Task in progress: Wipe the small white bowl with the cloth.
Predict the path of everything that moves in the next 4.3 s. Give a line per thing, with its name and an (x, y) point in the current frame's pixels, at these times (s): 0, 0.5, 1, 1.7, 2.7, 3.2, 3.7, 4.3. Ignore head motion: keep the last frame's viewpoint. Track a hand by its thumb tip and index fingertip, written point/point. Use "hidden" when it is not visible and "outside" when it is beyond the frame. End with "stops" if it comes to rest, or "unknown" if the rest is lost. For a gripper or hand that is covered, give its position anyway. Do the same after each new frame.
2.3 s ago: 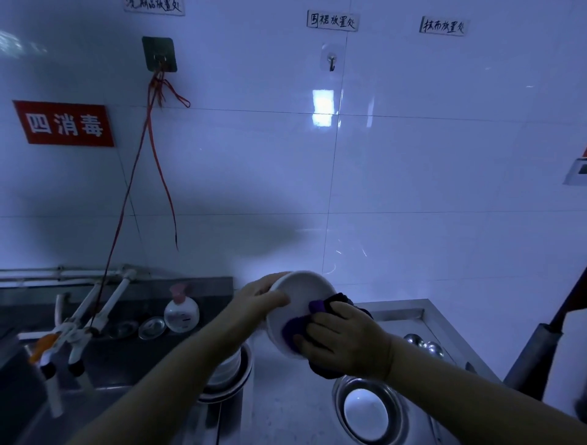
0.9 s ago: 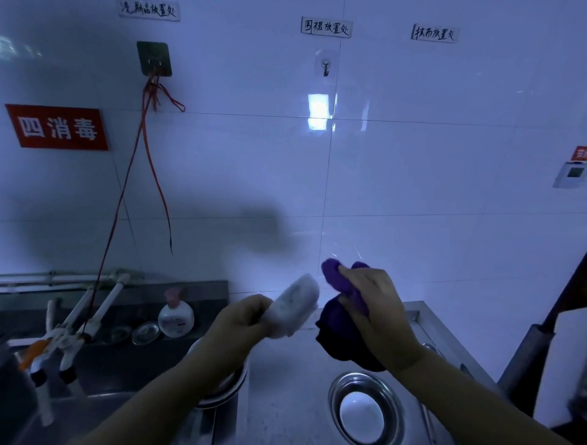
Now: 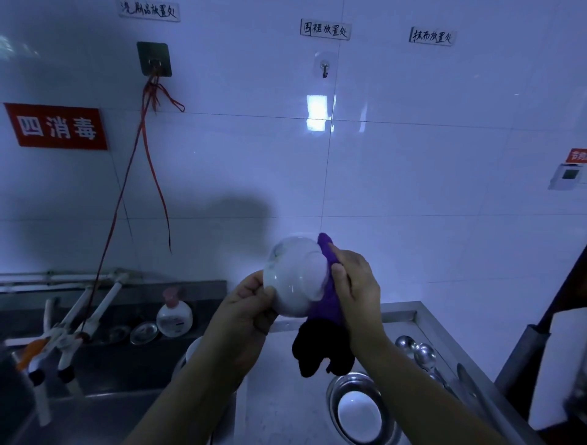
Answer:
small white bowl: (295, 275) (293, 280) (295, 278) (296, 296) (238, 320) (223, 335) (212, 348) (199, 346)
purple cloth: (325, 317) (335, 314) (323, 291) (354, 314) (294, 331) (293, 371) (293, 406) (352, 434)
left hand: (272, 292)/(285, 278) (268, 288)/(283, 275) (286, 287)/(301, 281) (282, 371)/(301, 351) (208, 377)/(225, 355) unknown
right hand: (339, 262)/(329, 243) (334, 287)/(322, 273) (305, 295)/(302, 278) (351, 276)/(348, 265) (291, 317)/(285, 300) unknown

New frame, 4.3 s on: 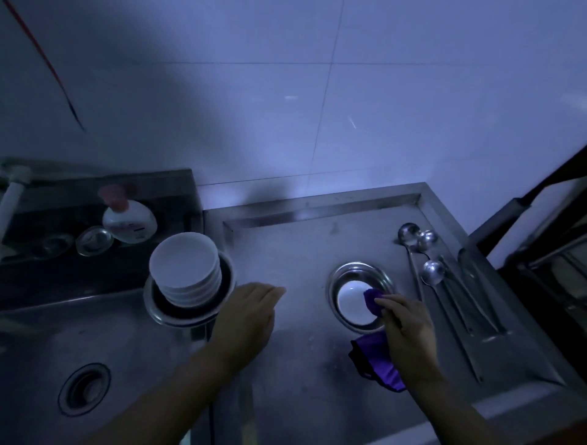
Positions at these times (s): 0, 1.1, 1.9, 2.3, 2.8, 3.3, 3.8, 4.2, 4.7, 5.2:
small white bowl: (356, 302) (362, 302) (407, 264) (384, 291) (355, 258) (393, 271) (370, 270) (431, 251) (443, 220) (480, 292)
purple cloth: (376, 350) (437, 318) (419, 283) (421, 290) (367, 339) (371, 279) (397, 301) (379, 346) (407, 326) (423, 337)
left hand: (268, 312)/(279, 295) (345, 282)/(345, 283) (389, 289)/(387, 271) (376, 301)/(309, 249) (290, 246)/(305, 252) (348, 238)/(355, 211) (330, 220)/(334, 231) (352, 209)/(381, 212) (388, 243)/(373, 197) (442, 277)/(431, 229)
right hand: (387, 316)/(378, 302) (436, 300)/(430, 287) (425, 234)/(418, 214) (419, 225)/(433, 199) (313, 352)/(295, 306) (355, 286)/(349, 277) (375, 289)/(370, 272) (325, 362)/(341, 307) (370, 312)/(371, 275) (399, 327)/(387, 308)

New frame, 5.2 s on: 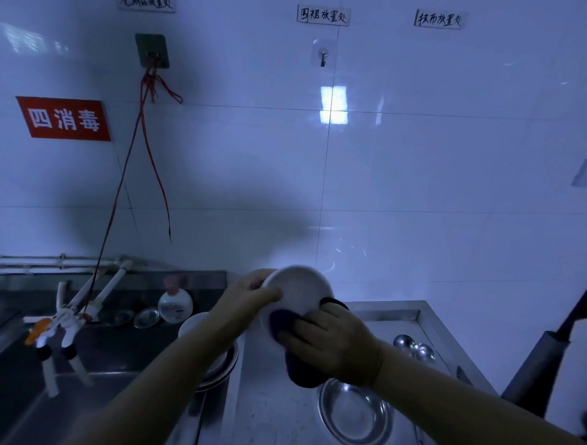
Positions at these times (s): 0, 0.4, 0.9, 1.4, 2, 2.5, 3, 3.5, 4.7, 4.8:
small white bowl: (296, 301) (301, 303) (308, 285) (312, 283) (294, 330) (288, 342) (308, 314) (314, 312) (302, 275) (303, 278)
purple cloth: (301, 347) (298, 340) (298, 347) (306, 350) (323, 308) (310, 353) (347, 369) (339, 320) (331, 339) (342, 330)
left hand: (284, 295)/(295, 282) (281, 295)/(296, 278) (286, 285)/(286, 270) (301, 300)/(292, 278) (286, 309)/(315, 293) (283, 315)/(308, 307) (294, 362)/(298, 352) (316, 310)/(318, 305) (278, 281)/(295, 268) (278, 282)/(294, 269)
right hand: (285, 336)/(283, 328) (285, 341)/(283, 328) (270, 340)/(279, 313) (284, 327)/(291, 307) (309, 335)/(286, 318) (304, 360)/(294, 363) (323, 353)/(312, 343) (330, 284)/(322, 260) (331, 296)/(323, 281) (336, 292)/(331, 278)

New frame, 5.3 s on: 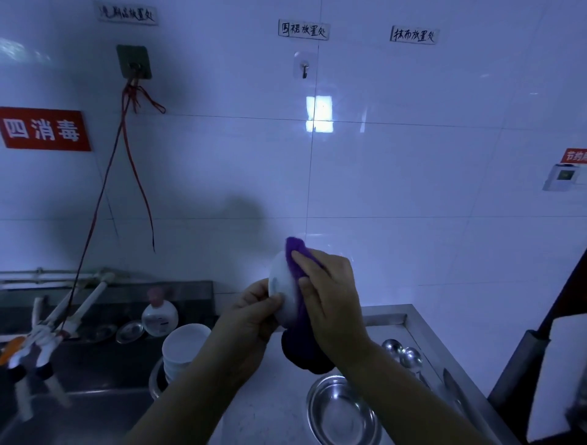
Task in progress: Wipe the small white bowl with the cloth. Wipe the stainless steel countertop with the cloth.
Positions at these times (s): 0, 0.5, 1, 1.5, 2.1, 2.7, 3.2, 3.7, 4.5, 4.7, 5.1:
small white bowl: (285, 289) (288, 285) (299, 285) (300, 304) (266, 346) (187, 325) (186, 336) stops
purple cloth: (302, 312) (304, 315) (317, 314) (335, 329) (291, 363) (276, 401) (273, 419) (273, 423) (269, 393) (277, 389) (297, 395)
left hand: (279, 297)/(291, 283) (274, 284)/(285, 273) (283, 287)/(298, 278) (280, 295)/(294, 291) (251, 341)/(263, 340) (181, 331)/(183, 337) (178, 359)/(181, 358) (178, 358)/(181, 353) (277, 408)/(272, 371) (285, 394)/(280, 377) (283, 404)/(279, 403)
right hand: (308, 272)/(301, 253) (309, 289)/(309, 266) (329, 292)/(324, 270) (335, 271)/(317, 259) (282, 302)/(266, 305) (286, 355)/(271, 353) (287, 370)/(272, 365) (285, 375)/(270, 369) (275, 365)/(270, 349) (280, 362)/(290, 338) (311, 375)/(316, 366)

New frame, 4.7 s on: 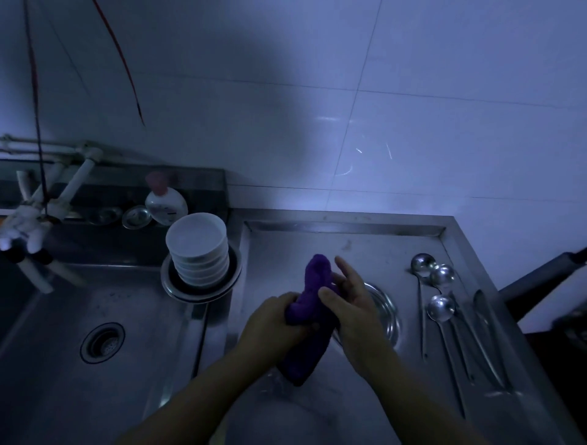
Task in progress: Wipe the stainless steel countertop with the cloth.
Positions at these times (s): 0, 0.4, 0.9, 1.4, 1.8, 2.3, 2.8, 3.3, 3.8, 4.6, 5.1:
purple cloth: (309, 319) (335, 325) (289, 435) (231, 436) (232, 358) outside (257, 364) (273, 347) (303, 366) (287, 407) (371, 403)
left hand: (318, 324)/(312, 304) (313, 331)/(308, 329) (257, 416)/(247, 419) (178, 418)/(179, 400) (169, 424)/(171, 402) (162, 423)/(169, 406) (213, 403)/(219, 386) (234, 424)/(235, 385) (256, 407)/(252, 357) (230, 386)/(204, 352) (272, 400)/(255, 359)
right hand: (317, 293)/(328, 261) (350, 305)/(357, 295) (311, 390)/(316, 385) outside (213, 364)/(205, 337) outside/(192, 434) (240, 382)/(235, 348) (257, 362)/(253, 331) (297, 394)/(279, 366) (264, 439)/(258, 395) (349, 407)/(353, 369)

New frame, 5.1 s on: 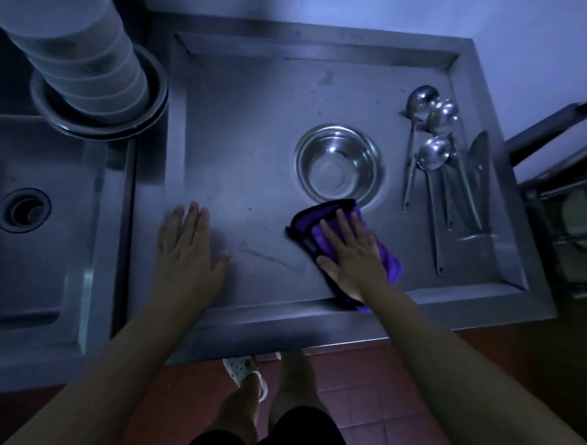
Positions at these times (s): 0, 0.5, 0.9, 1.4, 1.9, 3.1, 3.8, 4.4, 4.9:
small white bowl: (78, 66) (78, 66) (78, 66) (78, 66) (78, 66) (78, 66) (78, 66) (117, 60) (204, 46)
small white bowl: (53, 17) (53, 17) (53, 17) (53, 17) (53, 17) (53, 17) (53, 17) outside outside
purple cloth: (344, 250) (281, 288) (210, 196) (218, 106) (278, 94) (273, 230) (281, 235) stops
steel basins with stacked white bowls: (99, 92) (99, 92) (99, 92) (99, 92) (99, 92) (99, 92) (99, 92) (131, 90) (210, 73)
left hand: (226, 251)/(199, 207) (176, 278)/(155, 238) (167, 228)/(150, 203) (225, 213)/(199, 175) (224, 174)/(201, 133) (201, 196)/(191, 181) (49, 92)/(12, 82) (73, 89)/(74, 80) (165, 60)/(161, 57)
right hand: (319, 256)/(327, 219) (248, 310)/(235, 271) (173, 205)/(157, 168) (180, 105)/(166, 69) (252, 80)/(251, 52) (259, 242)/(242, 209) (151, 53)/(151, 71) (169, 54)/(165, 64) (243, 44)/(239, 54)

